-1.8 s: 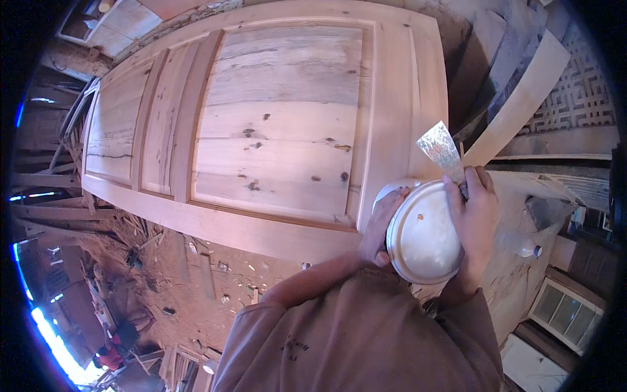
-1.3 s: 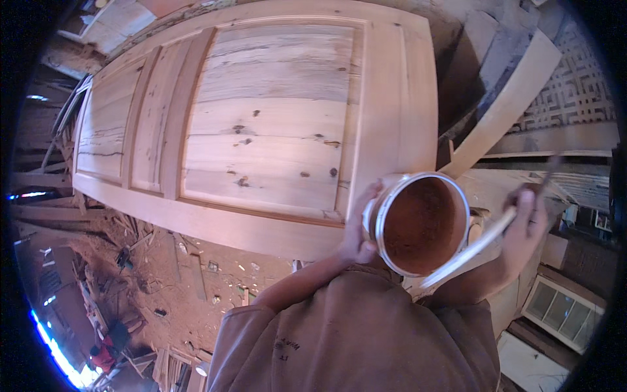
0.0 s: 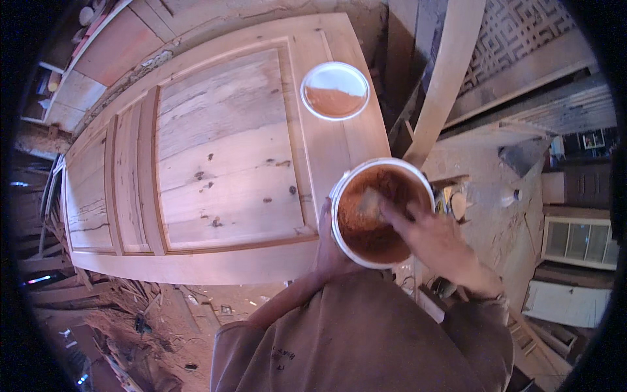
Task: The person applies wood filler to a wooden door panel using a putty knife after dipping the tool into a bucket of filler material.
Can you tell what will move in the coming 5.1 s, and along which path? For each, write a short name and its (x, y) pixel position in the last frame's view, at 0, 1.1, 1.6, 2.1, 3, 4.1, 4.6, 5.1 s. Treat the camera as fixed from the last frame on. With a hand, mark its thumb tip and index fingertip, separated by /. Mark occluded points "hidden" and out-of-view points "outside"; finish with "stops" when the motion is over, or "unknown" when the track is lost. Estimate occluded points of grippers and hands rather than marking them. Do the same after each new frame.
white plastic filler bucket: (380, 213) (384, 209) (385, 208) (384, 208) (385, 207) (383, 205) (372, 211) (366, 212)
metal putty knife: (382, 208) (395, 219) (374, 199) (371, 195) (421, 207) (427, 233) (397, 259) (321, 272)
left hand: (378, 257)/(341, 194) (381, 254)/(337, 199) (383, 257)/(344, 200) (382, 256)/(348, 205) (377, 261)/(340, 203) (201, 259)/(190, 250) (156, 251)/(159, 242) (142, 235)/(138, 227)
right hand: (412, 236)/(390, 207) (414, 235)/(405, 222) (390, 211)/(387, 205) (388, 204)/(389, 204) (421, 231)/(433, 222) (435, 232)/(433, 214) (408, 259)/(399, 250) (326, 276)/(322, 260)

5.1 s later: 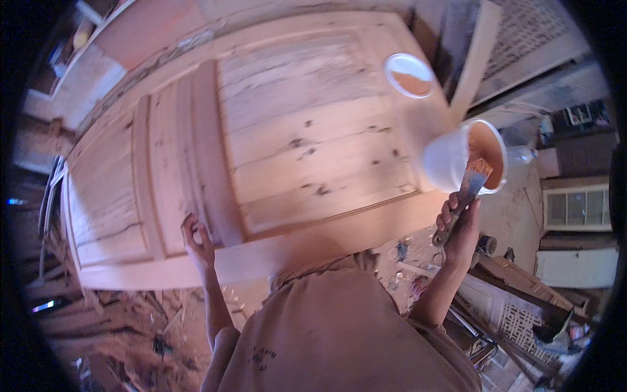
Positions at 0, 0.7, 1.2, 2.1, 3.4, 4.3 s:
metal putty knife: (464, 199) (335, 201) (326, 194) (354, 206) (348, 196) (367, 203)
left hand: (199, 226)/(192, 218) (195, 236)/(179, 225) stops
right hand: (472, 198)/(462, 190) (334, 215)/(331, 192) (334, 205)/(320, 191) (359, 217)/(349, 201) (359, 206)/(351, 195) (368, 213)/(363, 198)

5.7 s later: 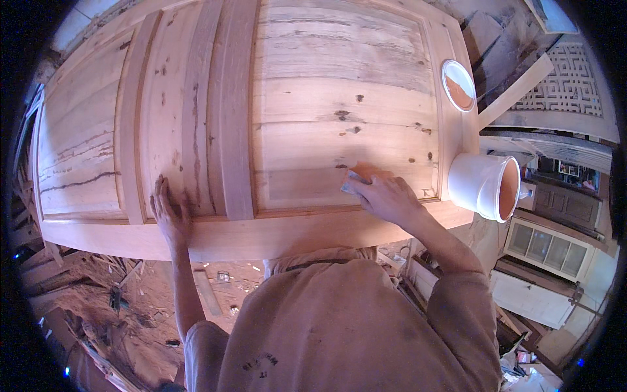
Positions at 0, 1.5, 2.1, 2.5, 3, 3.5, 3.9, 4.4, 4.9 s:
metal putty knife: (355, 184) (352, 164) (373, 183) (346, 171) (363, 147) (364, 141) (353, 130) (379, 136) (363, 135)
right hand: (362, 198)/(350, 185) (359, 182)/(350, 167) (370, 191)/(365, 174) (353, 181)/(346, 173) (365, 159)/(363, 138) (362, 152)/(364, 134) (366, 139)/(356, 126) (382, 145)/(375, 132) (376, 149)/(368, 135)

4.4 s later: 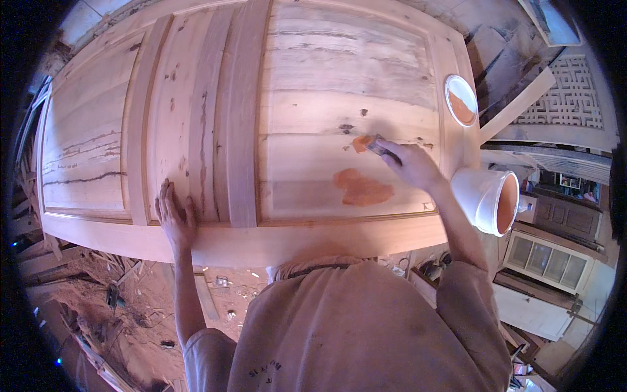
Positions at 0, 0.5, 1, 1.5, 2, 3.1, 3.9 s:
metal putty knife: (381, 149) (366, 148) (402, 143) (353, 137) (340, 127) (350, 131) (388, 132)
right hand: (384, 158)/(377, 145) (378, 162)/(370, 148) (401, 151)/(392, 143) (355, 152)/(356, 137) (350, 137)/(347, 131) (361, 138)/(352, 132) (389, 134)/(384, 121)

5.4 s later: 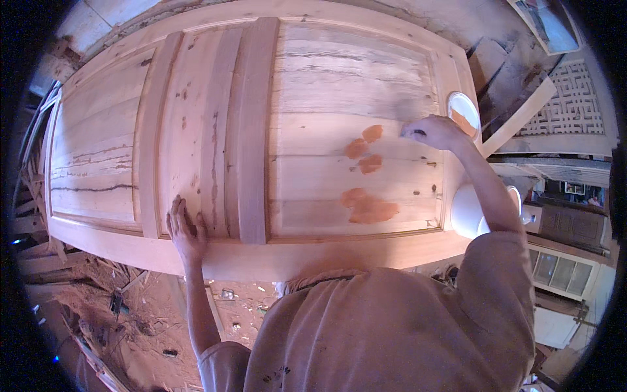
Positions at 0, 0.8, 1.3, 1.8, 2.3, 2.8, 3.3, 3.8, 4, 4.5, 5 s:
metal putty knife: (411, 131) (419, 173) (421, 159) (421, 156) (412, 171) (405, 169) (453, 163) (427, 176) (430, 190) (451, 174) (441, 170)
right hand: (406, 137)/(403, 134) (418, 186)/(421, 178) (423, 162)/(420, 159) (423, 159)/(418, 158) (411, 179)/(414, 165) (411, 174)/(404, 163) (448, 169)/(445, 157) (424, 181)/(429, 167) (430, 192)/(430, 180) (441, 158)/(436, 156) (436, 164)/(433, 160)

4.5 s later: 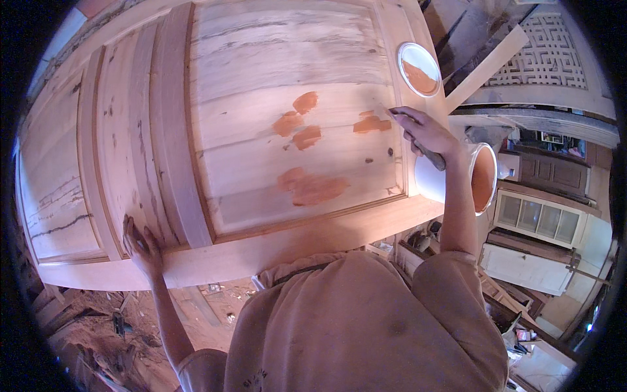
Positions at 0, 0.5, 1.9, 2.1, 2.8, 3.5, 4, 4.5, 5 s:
metal putty knife: (411, 135) (400, 131) (389, 168) (389, 164) (397, 161) (386, 165) (388, 150) (399, 150) (401, 183)
right hand: (397, 119)/(392, 117) (393, 125)/(390, 121) (389, 176)/(393, 157) (389, 170)/(393, 151) (396, 165)/(394, 156) (386, 177)/(389, 162) (387, 156)/(382, 145) (398, 150)/(394, 140) (396, 179)/(395, 164)

